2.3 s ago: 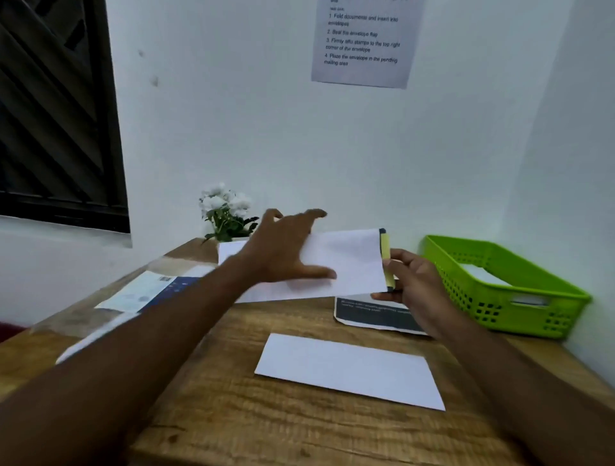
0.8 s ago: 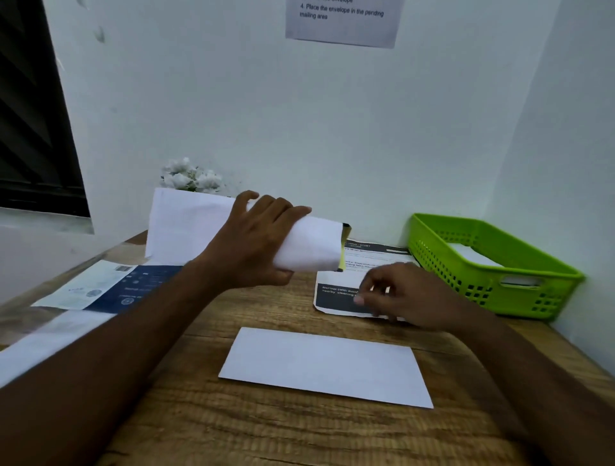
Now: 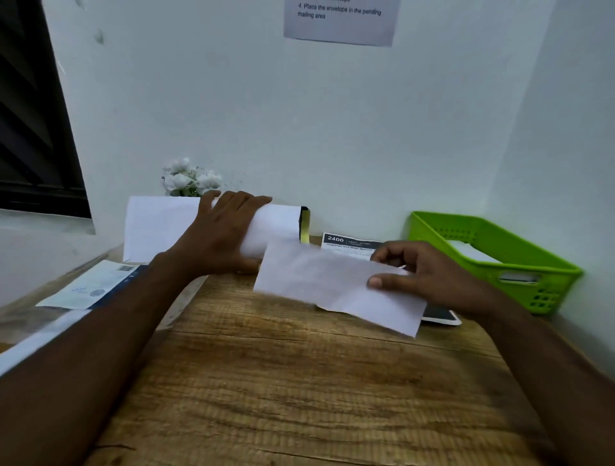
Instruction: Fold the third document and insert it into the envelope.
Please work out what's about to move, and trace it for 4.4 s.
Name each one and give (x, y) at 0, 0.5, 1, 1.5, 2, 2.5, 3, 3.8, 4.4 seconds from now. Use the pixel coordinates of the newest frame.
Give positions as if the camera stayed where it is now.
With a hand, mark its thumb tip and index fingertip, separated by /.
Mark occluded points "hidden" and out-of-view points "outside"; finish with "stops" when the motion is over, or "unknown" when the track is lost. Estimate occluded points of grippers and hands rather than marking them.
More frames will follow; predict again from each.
white envelope: (213, 231) (208, 228) (221, 230) (247, 249) (225, 237) (225, 237) (237, 244) (256, 256) (259, 257)
folded white document: (341, 286) (366, 252) (374, 269) (368, 277) (341, 233) (342, 234) (349, 245) hidden hidden
left hand: (268, 262)/(266, 202) (256, 258)/(256, 197) (267, 267)/(273, 200) (290, 290)/(306, 227) (277, 265)/(279, 203) (277, 266)/(279, 204) (290, 277)/(290, 206) (318, 292)/(313, 212) (321, 293)/(314, 211)
right hand: (368, 284)/(372, 276) (389, 257)/(395, 246) (392, 277)/(388, 264) (389, 260)/(387, 254) (414, 243)/(411, 242) (413, 240)/(411, 240) (394, 250)/(393, 252) (360, 264)/(362, 263) (361, 263)/(356, 258)

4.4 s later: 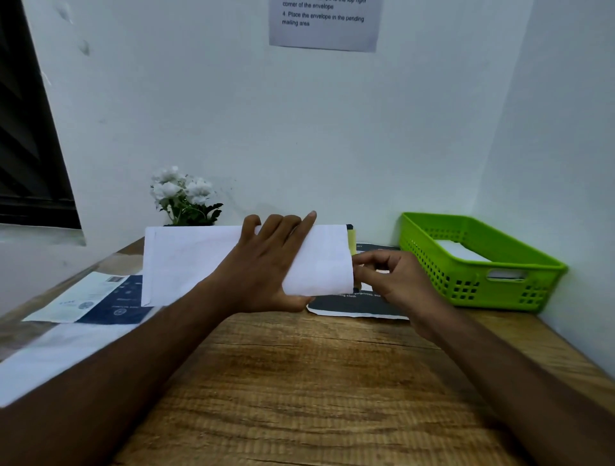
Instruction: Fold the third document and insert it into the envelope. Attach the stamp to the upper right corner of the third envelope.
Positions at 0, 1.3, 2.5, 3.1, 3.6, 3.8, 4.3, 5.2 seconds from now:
white envelope: (249, 264) (250, 269) (320, 207) (328, 200) (341, 258) (332, 271) (325, 337) (324, 355)
left hand: (312, 298)/(303, 216) (316, 295)/(323, 219) (336, 252)/(334, 221) (311, 242)/(319, 222) (275, 278)/(299, 250) (257, 288)/(282, 273) (262, 308)/(271, 308) (270, 301)/(272, 294)
right hand: (350, 267)/(346, 262) (346, 268)/(354, 249) (349, 261)/(358, 266) (348, 280)/(327, 258) (425, 217)/(412, 223) (410, 248)/(397, 247) (409, 338)/(391, 319) (372, 306)/(374, 301)

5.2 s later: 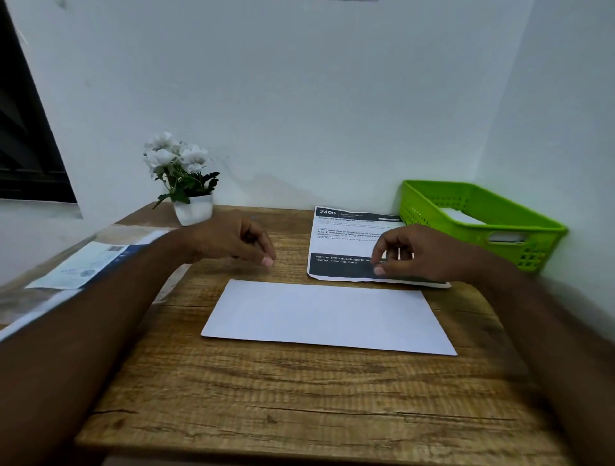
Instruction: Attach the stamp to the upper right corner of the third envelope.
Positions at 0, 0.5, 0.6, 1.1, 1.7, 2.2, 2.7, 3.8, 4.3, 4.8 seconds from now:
roll of stamps: (238, 238) (238, 238) (238, 238) (245, 236) (308, 235) (316, 237) (314, 238) hidden hidden hidden
small postage stamp: hidden hidden hidden hidden hidden hidden (346, 223) (328, 236) (323, 231) (334, 225)
left hand: (271, 267)/(273, 261) (247, 224)/(236, 214) (252, 227)/(238, 214) (256, 241)/(251, 219) (324, 252)/(316, 214) (328, 257)/(326, 210) (318, 259)/(325, 205) (294, 241)/(284, 215) (316, 220)/(313, 225) (326, 212)/(321, 222)
right hand: (372, 271)/(375, 266) (319, 272)/(315, 262) (319, 274)/(314, 264) (318, 273)/(312, 265) (320, 254)/(330, 237) (332, 239)/(338, 238) (350, 220)/(357, 221) (338, 234)/(336, 236) (339, 231)/(335, 234) (337, 235)/(341, 224)

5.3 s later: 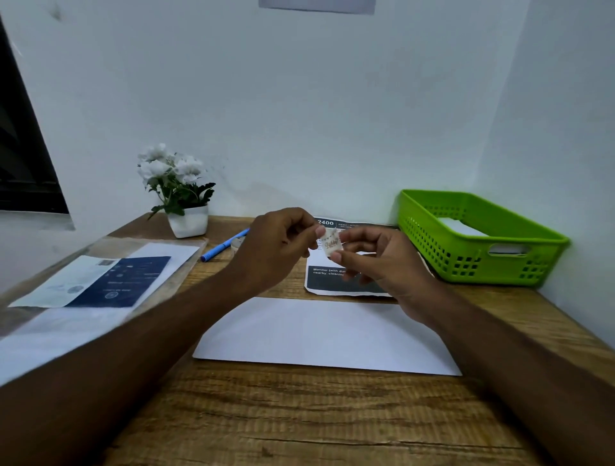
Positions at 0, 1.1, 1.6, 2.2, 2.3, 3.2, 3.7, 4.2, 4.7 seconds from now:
white envelope: (325, 333) (308, 341) (277, 326) (282, 321) (283, 321) (280, 325) (276, 323) (279, 323) (282, 327)
small postage stamp: (331, 241) (378, 226) (354, 255) (350, 251) (350, 251) (349, 249) (342, 244) (348, 242) (353, 254)
left hand: (322, 226)/(320, 235) (381, 301)/(366, 293) (323, 253)/(336, 247) (343, 248)/(335, 244) (345, 247)/(336, 244) (341, 242)/(335, 245) (342, 242)/(338, 246) (343, 243)/(340, 247) (344, 244)/(341, 251)
right hand: (332, 253)/(335, 241) (378, 221)/(381, 226) (356, 247)/(359, 249) (347, 239)/(353, 244) (347, 238)/(353, 244) (345, 242)/(353, 247) (339, 241)/(351, 242) (342, 246)/(344, 241) (346, 239)/(350, 250)

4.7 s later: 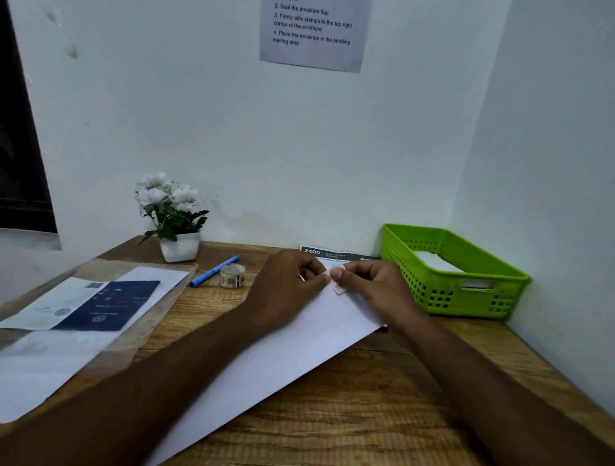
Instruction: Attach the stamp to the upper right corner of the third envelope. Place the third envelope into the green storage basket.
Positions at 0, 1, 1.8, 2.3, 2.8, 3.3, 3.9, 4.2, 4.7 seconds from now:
white envelope: (267, 354) (262, 357) (266, 354) (280, 321) (326, 217) (361, 216) (478, 218) (470, 250) (464, 267)
small postage stamp: (336, 284) (330, 284) (331, 287) (349, 271) (376, 259) (377, 278) hidden hidden hidden
left hand: (328, 275)/(325, 281) (330, 272)/(320, 283) (330, 272)/(322, 284) (329, 264)/(324, 256) (324, 254)/(321, 263) (351, 284)/(342, 234) (459, 266)/(453, 262) (463, 274)/(454, 282) (463, 300)/(444, 264)
right hand: (330, 270)/(333, 280) (330, 297)/(325, 292) (329, 302)/(321, 296) (341, 277)/(339, 277) (352, 261)/(356, 249) (363, 258)/(359, 250) (487, 237)/(478, 235) (501, 234)/(496, 243) (488, 249)/(486, 254)

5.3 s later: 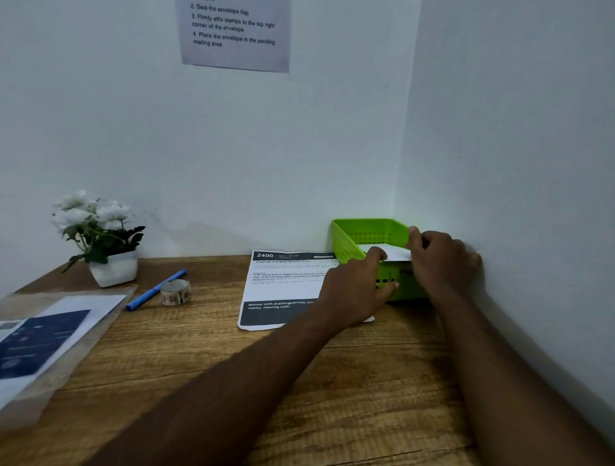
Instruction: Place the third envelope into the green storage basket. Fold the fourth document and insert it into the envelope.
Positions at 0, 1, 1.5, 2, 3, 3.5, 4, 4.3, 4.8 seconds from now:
printed sheet with dark bands: (300, 286) (300, 286) (300, 286) (290, 282) (253, 356) (268, 351) (279, 344) stops
left hand: (399, 276)/(384, 250) (310, 271)/(304, 271) (246, 332)/(253, 309) (249, 313)/(252, 311) outside/(170, 442) (201, 308)/(197, 309) (241, 302)/(222, 281) (240, 295)/(227, 266) (234, 294)/(226, 256)
right hand: (416, 228)/(416, 248) (319, 246)/(327, 253) (286, 335)/(282, 308) (289, 308)/(286, 308) (322, 433)/(321, 422) (296, 321)/(298, 322) (297, 289)/(301, 278) (293, 298)/(299, 270) (296, 302)/(315, 255)

